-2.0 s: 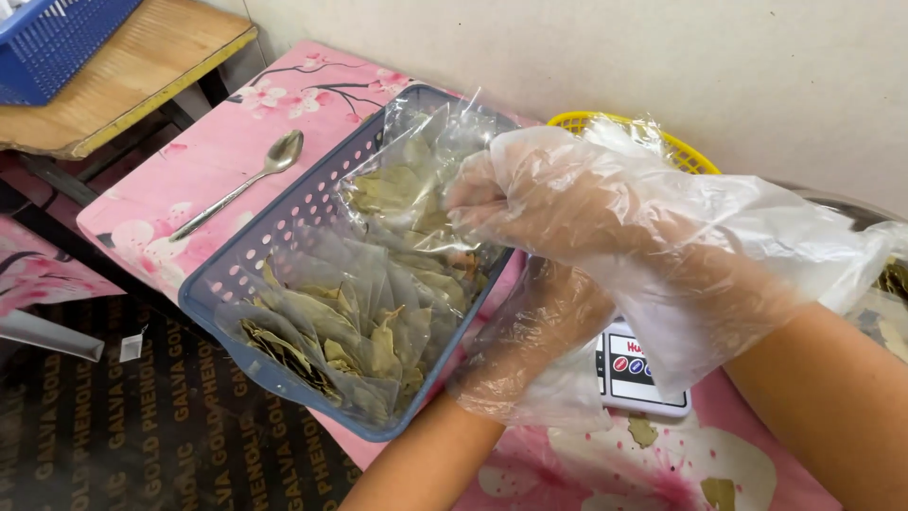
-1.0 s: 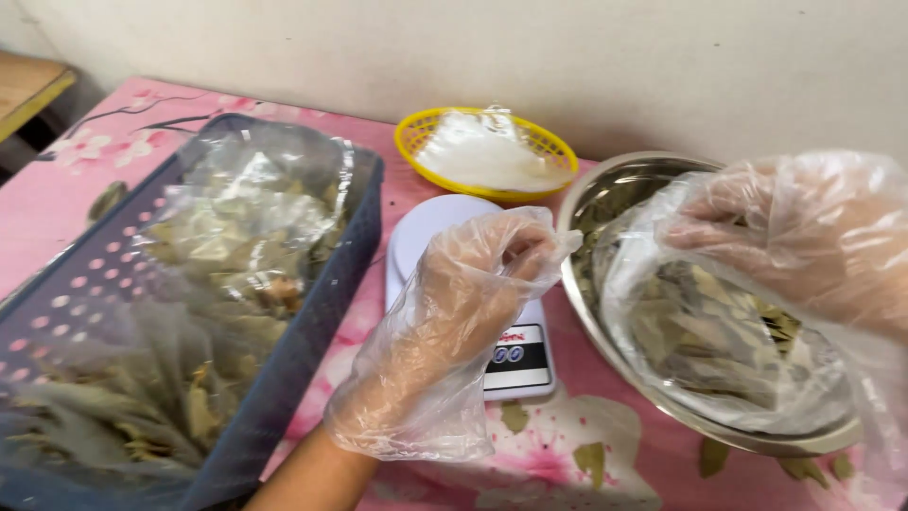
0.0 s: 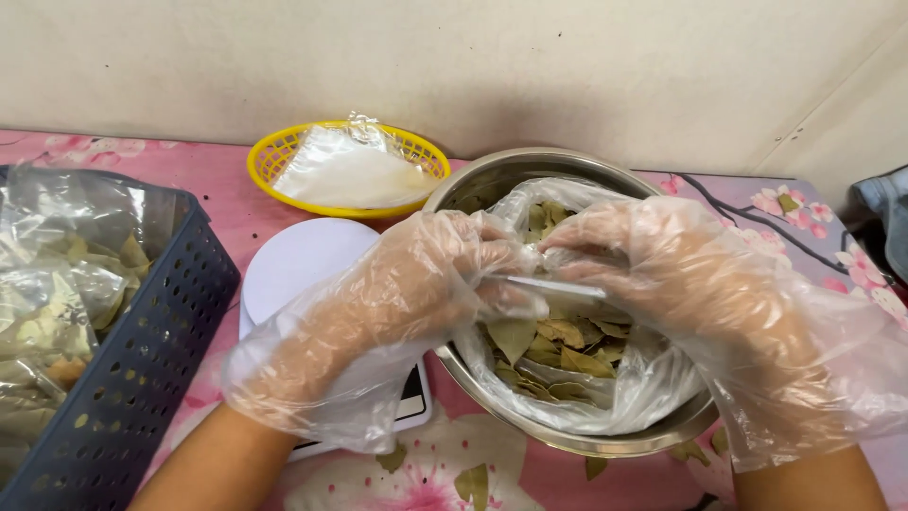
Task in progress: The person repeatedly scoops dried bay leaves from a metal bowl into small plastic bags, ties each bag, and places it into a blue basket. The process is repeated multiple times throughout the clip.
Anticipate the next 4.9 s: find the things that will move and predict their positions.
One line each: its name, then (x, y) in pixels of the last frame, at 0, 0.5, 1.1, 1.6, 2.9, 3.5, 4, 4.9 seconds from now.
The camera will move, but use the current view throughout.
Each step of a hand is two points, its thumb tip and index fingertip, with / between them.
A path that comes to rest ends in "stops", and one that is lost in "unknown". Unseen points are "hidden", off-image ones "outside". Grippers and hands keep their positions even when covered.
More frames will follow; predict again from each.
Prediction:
small clear plastic bag: (550, 288) (555, 273) (552, 304) (538, 308) (553, 300) (550, 302) (546, 310) (556, 312)
left hand: (527, 306)/(526, 288) (513, 262)/(459, 281) (524, 278)/(519, 272) (542, 303)/(542, 195) (551, 273)/(562, 250) (540, 275)/(544, 257) (538, 292)/(556, 263) (536, 290)/(537, 272)
right hand: (552, 275)/(547, 263) (650, 252)/(587, 219) (552, 274)/(591, 288) (541, 312)/(653, 293) (524, 328)/(646, 307) (564, 289)/(558, 285) (551, 301)/(598, 309) (567, 288)/(582, 297)

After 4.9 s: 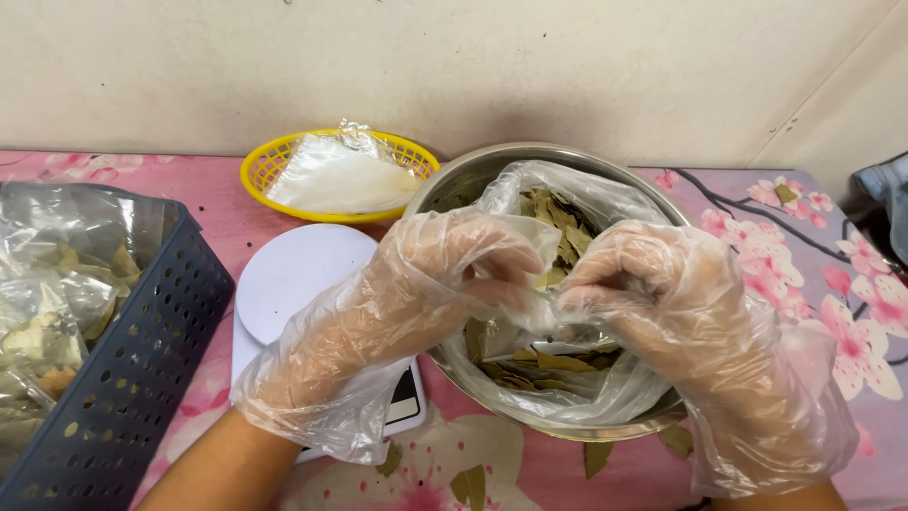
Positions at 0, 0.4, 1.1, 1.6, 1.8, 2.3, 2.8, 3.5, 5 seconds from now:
small clear plastic bag: (546, 315) (548, 321) (553, 302) (548, 304) (548, 302) (536, 295) (544, 301) (519, 293) (518, 261)
left hand: (525, 293)/(525, 275) (531, 327)/(568, 273) (518, 288)/(530, 284) (523, 313)/(541, 277) (530, 319)/(544, 277) (534, 333)/(536, 264) (525, 301)/(523, 286) (497, 257)/(511, 269) (548, 344)/(562, 191)
right hand: (557, 290)/(573, 299) (542, 331)/(632, 322) (573, 293)/(580, 297) (562, 318)/(595, 333) (554, 322)/(588, 332) (553, 325)/(611, 326) (553, 323)/(604, 334) (551, 308)/(567, 252) (533, 295)/(529, 245)

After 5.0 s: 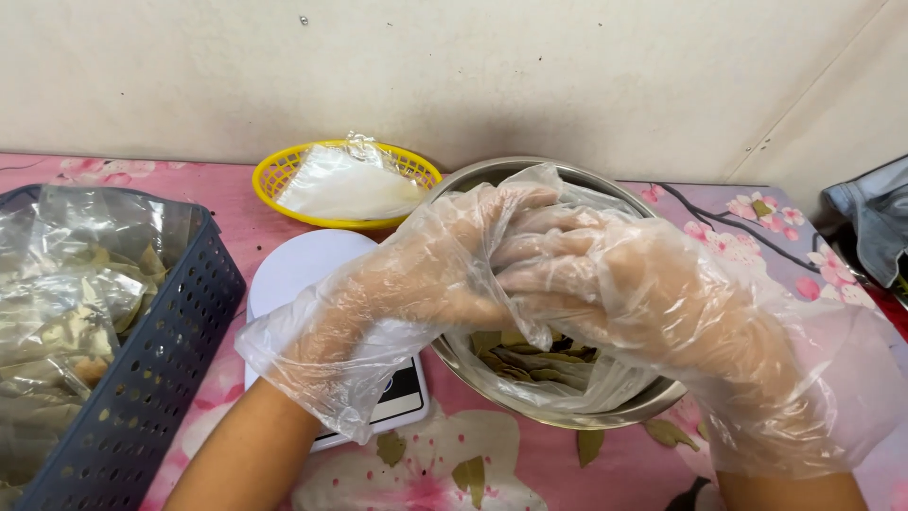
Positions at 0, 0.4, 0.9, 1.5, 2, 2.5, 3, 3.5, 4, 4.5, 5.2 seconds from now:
small clear plastic bag: (518, 263) (505, 250) (498, 252) (492, 242) (501, 251) (506, 254) (505, 259) (500, 258) (498, 255) stops
small bunch of dried bay leaves: hidden hidden hidden (618, 211) (613, 205) (597, 223) (569, 228) (531, 243) (498, 255) (494, 253) (491, 253)
left hand: (544, 336)/(557, 203) (522, 291)/(523, 204) (513, 296)/(515, 207) (509, 289)/(507, 202) (517, 300)/(515, 208) (515, 305)/(515, 211) (529, 314)/(520, 214) (524, 310)/(521, 204) (514, 306)/(513, 210) (513, 296)/(511, 209) (510, 298)/(510, 204)
right hand: (531, 293)/(528, 249) (607, 212)/(604, 208) (536, 285)/(556, 250) (595, 220)/(593, 203) (568, 200)/(581, 214) (582, 244)/(582, 245) (541, 232)/(544, 230) (538, 252)/(558, 237) (553, 233)/(544, 235) (547, 323)/(592, 271) (597, 239)/(576, 217)

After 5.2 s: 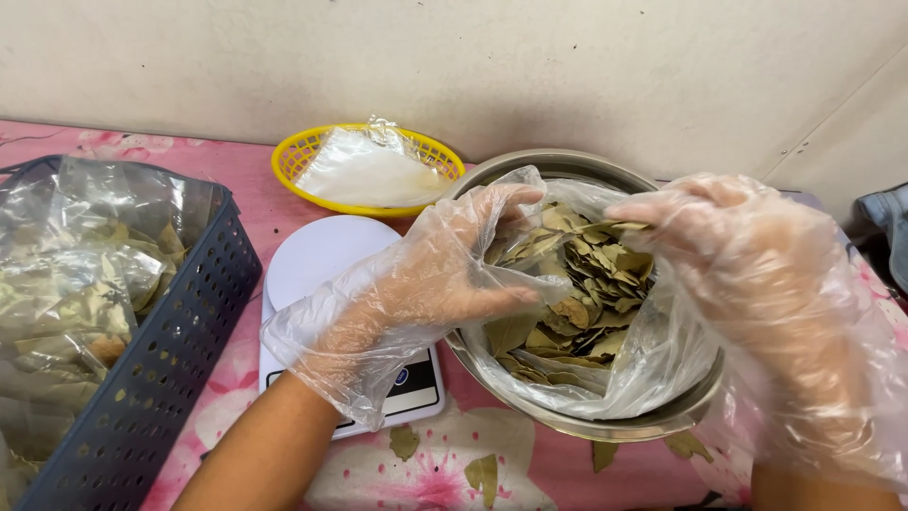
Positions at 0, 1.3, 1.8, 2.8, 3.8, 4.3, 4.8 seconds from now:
small clear plastic bag: (524, 247) (521, 250) (519, 252) (522, 273) (518, 260) stops
small bunch of dried bay leaves: (624, 227) (620, 211) (622, 215) (565, 231) (548, 237) (545, 233) (514, 248)
left hand: (539, 297)/(543, 198) (530, 299)/(544, 206) (533, 304)/(544, 208) (529, 336)/(558, 213) (513, 292)/(558, 207) (506, 295)/(553, 204) (487, 300)/(547, 207)
right hand: (635, 240)/(615, 216) (635, 219)/(653, 205) (687, 234)/(693, 194) (574, 238)/(584, 229) (567, 228)/(565, 220) (573, 233)/(568, 219) (617, 198)/(622, 200)

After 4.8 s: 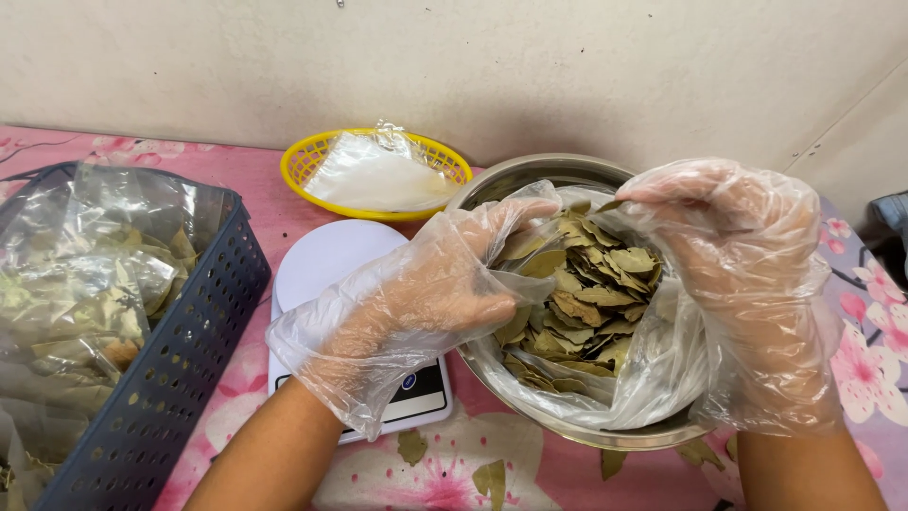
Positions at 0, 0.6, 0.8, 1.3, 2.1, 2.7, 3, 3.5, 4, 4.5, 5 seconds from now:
right hand: (626, 201)/(631, 203) (586, 229)/(582, 221) (569, 249)/(567, 221) (581, 309)/(581, 280) (635, 236)/(600, 211) (647, 211)/(589, 200) (668, 235)/(591, 204) (648, 238)/(581, 224) (662, 221)/(614, 219) (645, 263)/(610, 235) (608, 238)/(600, 222)

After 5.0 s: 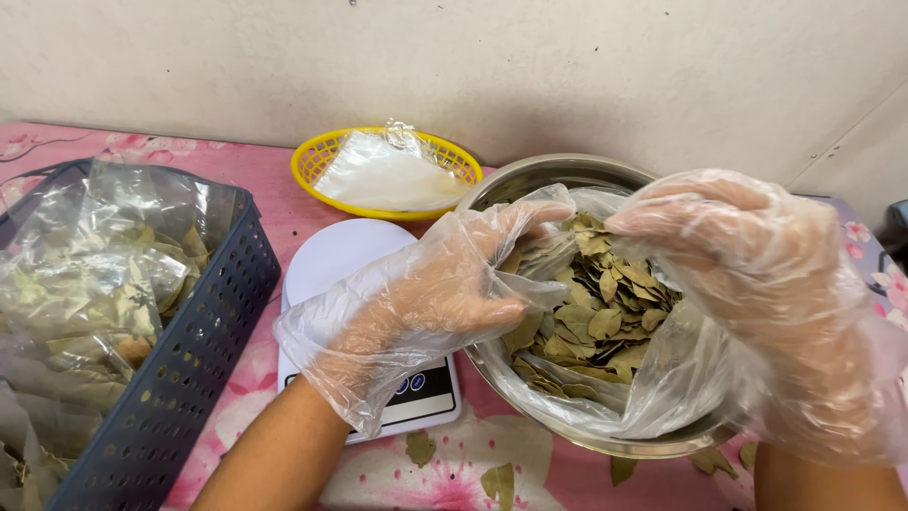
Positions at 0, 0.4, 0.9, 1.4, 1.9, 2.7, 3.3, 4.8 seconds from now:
small clear plastic bag: (536, 258) (537, 256) (536, 256) (539, 258) (540, 261) (545, 280) (546, 269) (550, 265)
left hand: (514, 307)/(569, 214) (509, 307)/(570, 214) (514, 307)/(571, 213) (514, 305)/(571, 213) (542, 310)/(572, 214) (539, 324)/(580, 215) (524, 315)/(575, 211) (577, 315)/(592, 202)
right hand: (625, 240)/(618, 224) (645, 249)/(645, 225) (606, 215)/(595, 210) (582, 220)/(597, 222) (581, 246)/(583, 238) (581, 242)/(599, 245) (622, 255)/(609, 244) (585, 231)/(585, 240)

